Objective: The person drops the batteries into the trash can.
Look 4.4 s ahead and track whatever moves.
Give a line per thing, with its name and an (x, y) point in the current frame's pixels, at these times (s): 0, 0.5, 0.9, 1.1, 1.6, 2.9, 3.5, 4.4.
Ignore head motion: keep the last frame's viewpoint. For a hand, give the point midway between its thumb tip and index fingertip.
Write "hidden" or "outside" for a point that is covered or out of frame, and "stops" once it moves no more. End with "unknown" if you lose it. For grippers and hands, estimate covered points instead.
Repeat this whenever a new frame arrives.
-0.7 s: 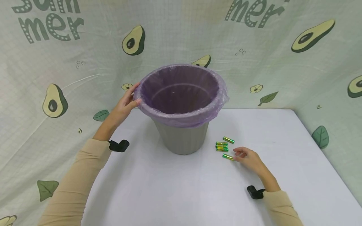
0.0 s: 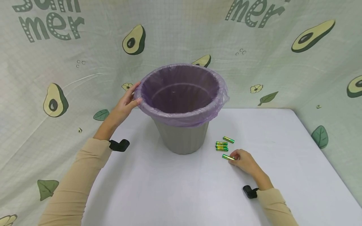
green and yellow battery: (228, 158) (228, 158) (232, 156) (233, 152) (237, 137) (220, 98) (210, 100) hidden
right hand: (232, 161) (233, 162) (234, 157) (236, 152) (239, 137) (224, 94) (211, 97) (212, 101)

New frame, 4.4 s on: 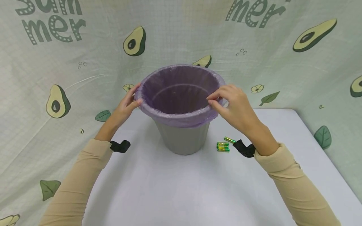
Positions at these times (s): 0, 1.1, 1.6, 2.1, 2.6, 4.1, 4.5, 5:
green and yellow battery: (230, 140) (230, 140) (230, 140) (230, 140) (229, 139) (234, 129) (233, 117) (233, 107)
right hand: (212, 102) (234, 119) (237, 129) (235, 137) (234, 142) (240, 129) (241, 116) (241, 106)

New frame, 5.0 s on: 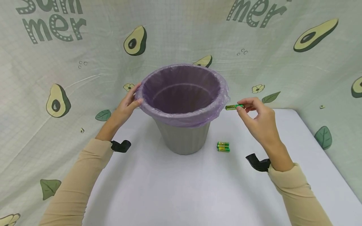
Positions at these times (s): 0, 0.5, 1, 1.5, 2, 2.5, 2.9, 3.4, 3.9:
green and yellow battery: (234, 107) (226, 101) (210, 102) (200, 106) hidden hidden hidden hidden hidden
right hand: (242, 106) (233, 99) (215, 99) (200, 105) (199, 108) (213, 106) (231, 112) (233, 131) (231, 140)

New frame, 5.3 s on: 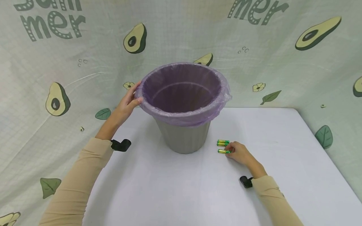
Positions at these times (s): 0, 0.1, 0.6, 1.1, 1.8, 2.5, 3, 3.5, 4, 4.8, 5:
green and yellow battery: (224, 151) (224, 151) (224, 151) (227, 146) (230, 129) (216, 105) (203, 106) (201, 106) hidden hidden hidden
right hand: (228, 154) (228, 154) (228, 154) (230, 147) (233, 129) (218, 100) (203, 103) (200, 107) (212, 104) (235, 118) (235, 124)

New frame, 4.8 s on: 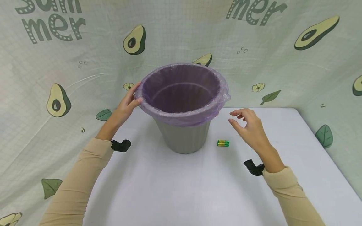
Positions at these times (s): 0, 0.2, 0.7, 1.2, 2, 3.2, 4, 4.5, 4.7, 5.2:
green and yellow battery: (223, 145) (223, 145) (223, 145) (223, 145) (223, 149) (222, 143) (222, 133) (225, 126) (227, 121) (225, 106)
right hand: (234, 118) (234, 124) (231, 135) (229, 143) (227, 151) (226, 144) (226, 135) (231, 126) (233, 121) (231, 105)

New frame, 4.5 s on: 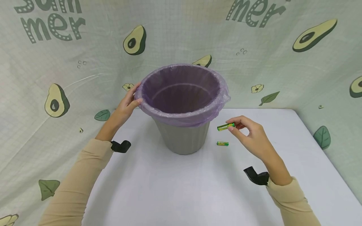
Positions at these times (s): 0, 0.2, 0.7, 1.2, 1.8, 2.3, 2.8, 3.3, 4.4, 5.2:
green and yellow battery: (226, 126) (228, 122) (226, 107) (211, 101) hidden hidden hidden hidden hidden hidden
right hand: (231, 126) (233, 122) (231, 106) (216, 99) (204, 103) (209, 104) (229, 107) (233, 121) (229, 138) (227, 145)

